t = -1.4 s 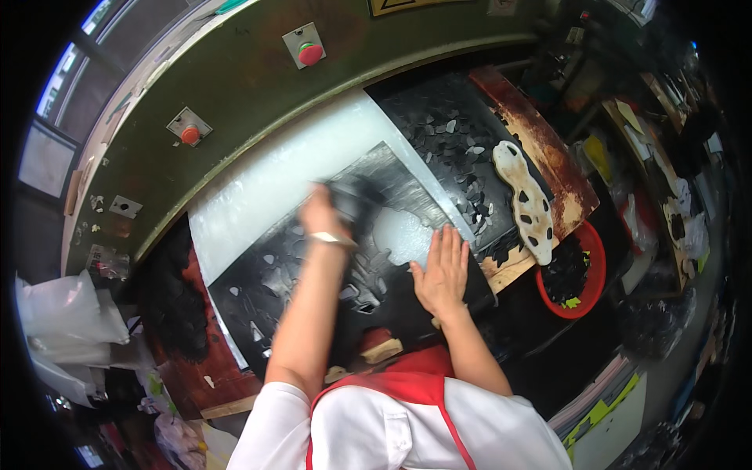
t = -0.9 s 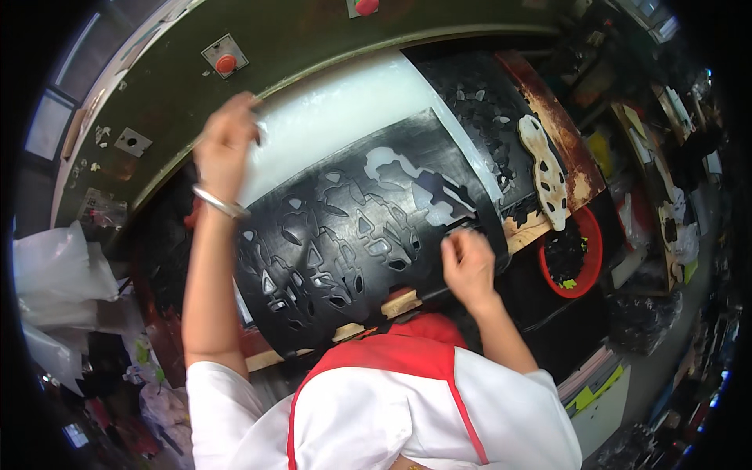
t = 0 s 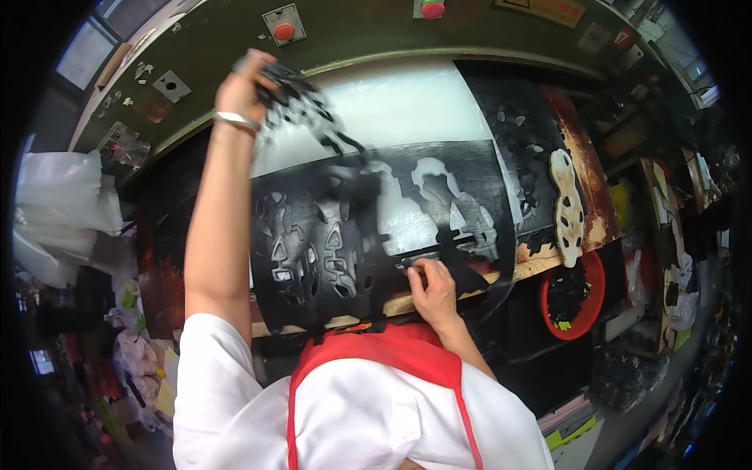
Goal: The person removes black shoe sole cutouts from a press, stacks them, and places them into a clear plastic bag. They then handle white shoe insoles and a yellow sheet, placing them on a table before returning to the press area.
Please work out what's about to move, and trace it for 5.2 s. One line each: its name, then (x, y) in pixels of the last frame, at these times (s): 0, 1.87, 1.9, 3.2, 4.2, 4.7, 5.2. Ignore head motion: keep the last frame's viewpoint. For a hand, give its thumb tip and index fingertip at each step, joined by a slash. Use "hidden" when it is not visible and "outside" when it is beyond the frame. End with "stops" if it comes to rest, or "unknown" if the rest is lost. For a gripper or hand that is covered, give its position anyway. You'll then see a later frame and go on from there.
small bunch of black sole cutouts: (300, 106) (269, 225) (285, 235) (60, 214) (184, 289) hidden hidden
black sheet with punched holes: (376, 235) (410, 220) (412, 221) (414, 218) (429, 227) (421, 277) (420, 313)
left hand: (258, 51)/(265, 56) (282, 247)/(284, 223) (311, 284)/(311, 261) unknown
right hand: (412, 273)/(417, 271) (342, 309)/(346, 310) (341, 310)/(344, 312) (348, 279)/(357, 280) (535, 228)/(550, 222) (539, 271)/(534, 274) (474, 449)/(467, 446)

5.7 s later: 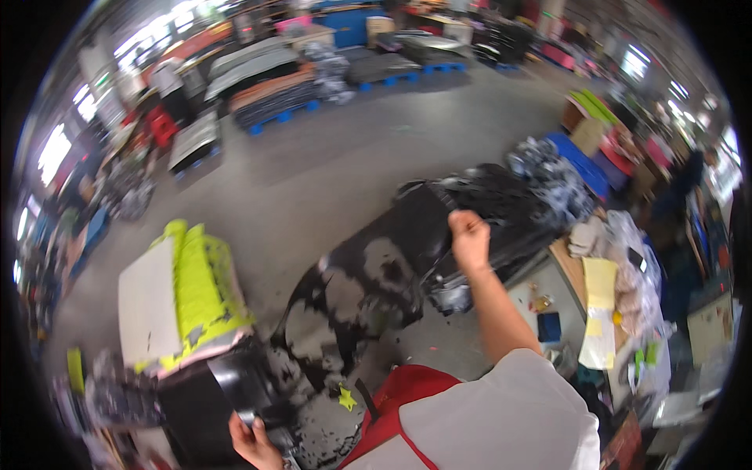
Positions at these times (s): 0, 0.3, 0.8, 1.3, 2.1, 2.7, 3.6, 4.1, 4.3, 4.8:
black sheet with punched holes: (353, 294) (485, 196) (467, 227) stops
uncut black sheet: (211, 411) (211, 411) (211, 411) (211, 411) (215, 426) (203, 440) outside (200, 454) (151, 428) (234, 403)
left hand: (254, 419)/(234, 404) (326, 187)/(322, 173) (308, 377)/(310, 378) (310, 434)/(313, 433) (275, 429)/(281, 429) (211, 398)/(228, 397) outside outside outside outside
right hand: (452, 214)/(449, 220) (638, 212)/(630, 209) (431, 368)/(435, 357) (392, 366)/(392, 360) (311, 382)/(317, 376) (199, 382)/(200, 383) outside (108, 442)/(112, 444) unknown

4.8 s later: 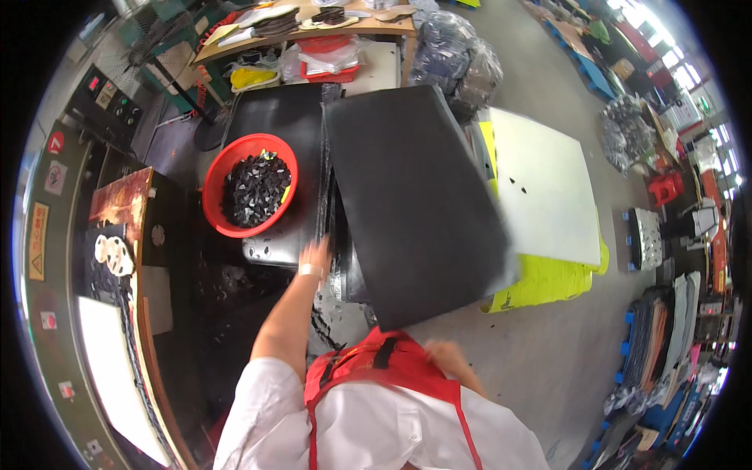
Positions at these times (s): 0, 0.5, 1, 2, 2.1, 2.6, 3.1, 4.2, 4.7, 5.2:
left hand: (328, 260)/(326, 245) (309, 394)/(315, 394) (320, 456)/(319, 452) outside outside outside outside outside outside outside
right hand: (432, 337)/(431, 347) (377, 282)/(378, 274) (319, 393)/(312, 384) outside outside outside outside outside outside outside

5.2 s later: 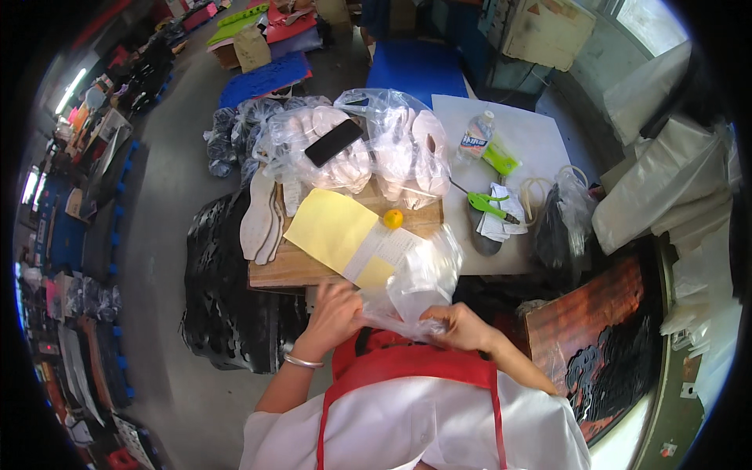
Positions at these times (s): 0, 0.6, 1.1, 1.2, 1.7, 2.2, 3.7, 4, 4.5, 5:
small bunch of black sole cutouts: (582, 378) (582, 378) (582, 378) (582, 378) (582, 378) (582, 378) (582, 378) (582, 378) (582, 378) (565, 397)
clear plastic bag: (414, 288) (411, 298) (398, 284) (402, 281) (398, 276) (401, 283) (383, 255) (382, 258) (403, 253) (403, 253)
left hand: (360, 308)/(353, 302) (361, 318)/(363, 304) (346, 323)/(350, 312) (345, 315)/(348, 306) (382, 326)/(375, 312) (392, 307)/(401, 285) (355, 255)/(345, 232) (353, 256)/(357, 237) (397, 268)/(406, 258) (582, 387)/(592, 384)
right hand: (434, 335)/(426, 316) (463, 295)/(458, 288) (462, 292)/(455, 268) (462, 292)/(460, 266) (446, 296)/(463, 265) (384, 305)/(378, 284) (403, 286)/(405, 284) (395, 277)/(395, 279) (482, 331)/(488, 326) (551, 430)/(562, 433)

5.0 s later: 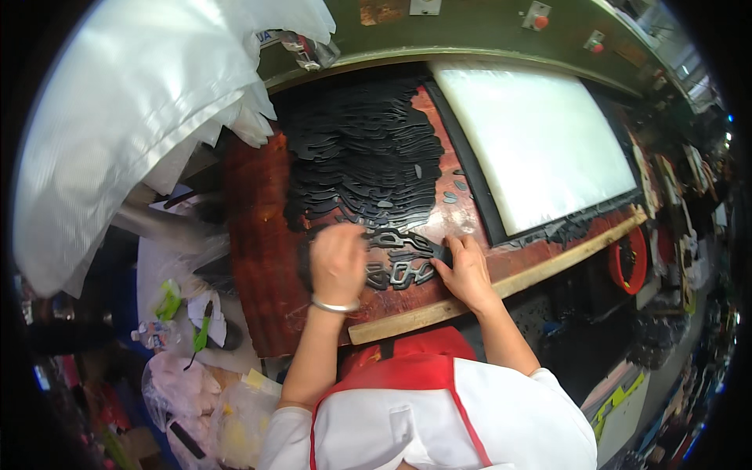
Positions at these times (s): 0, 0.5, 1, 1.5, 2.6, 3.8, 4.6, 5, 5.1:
small bunch of black sole cutouts: (385, 258) (379, 288) (355, 156) (352, 151) hidden hidden hidden hidden hidden
large stack of black sole cutouts: (364, 170) (364, 170) (364, 170) (359, 184) (354, 278) (355, 296) (355, 304) (352, 298) (349, 290)
left hand: (362, 250)/(359, 235) (338, 302)/(321, 276) (301, 173)/(293, 156) (303, 130)/(299, 121) (315, 224)/(307, 224) (306, 324)/(269, 278) (301, 354)/(288, 342) (319, 355)/(282, 348) (300, 337)/(265, 328)
right hand: (440, 262)/(450, 241) (435, 294)/(441, 276) (430, 147)/(423, 130) (409, 124)/(413, 114) (410, 248)/(418, 233) (411, 313)/(396, 269) (414, 276)/(386, 256) (420, 272)/(394, 257) (419, 270)/(395, 257)

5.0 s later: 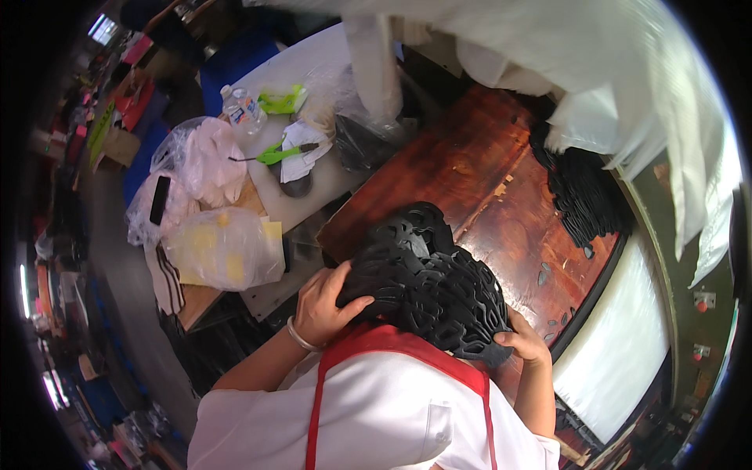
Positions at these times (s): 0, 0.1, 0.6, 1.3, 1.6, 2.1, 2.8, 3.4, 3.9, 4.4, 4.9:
large stack of black sole cutouts: (425, 286) (432, 280) (433, 280) (418, 307) (421, 309) (416, 308) (235, 264) (233, 248) (213, 254) stops
left hand: (364, 299)/(348, 261) (372, 273)/(356, 234) (455, 215)/(464, 190) (389, 251)/(387, 258) (366, 301)/(385, 263) (365, 303)/(374, 278) (192, 268)/(220, 239) (198, 238)/(212, 238) (180, 271)/(179, 255) (186, 287)/(184, 284) (191, 277)/(185, 276)
right hand: (495, 341)/(484, 303) (495, 338)/(484, 303) (502, 328)/(485, 300) (500, 341)/(482, 301) (502, 341)/(481, 299) (511, 322)/(487, 284) (279, 263)/(304, 229) (257, 234)/(272, 232) (259, 242)/(254, 223) (250, 273)/(251, 270) (266, 228)/(280, 215)

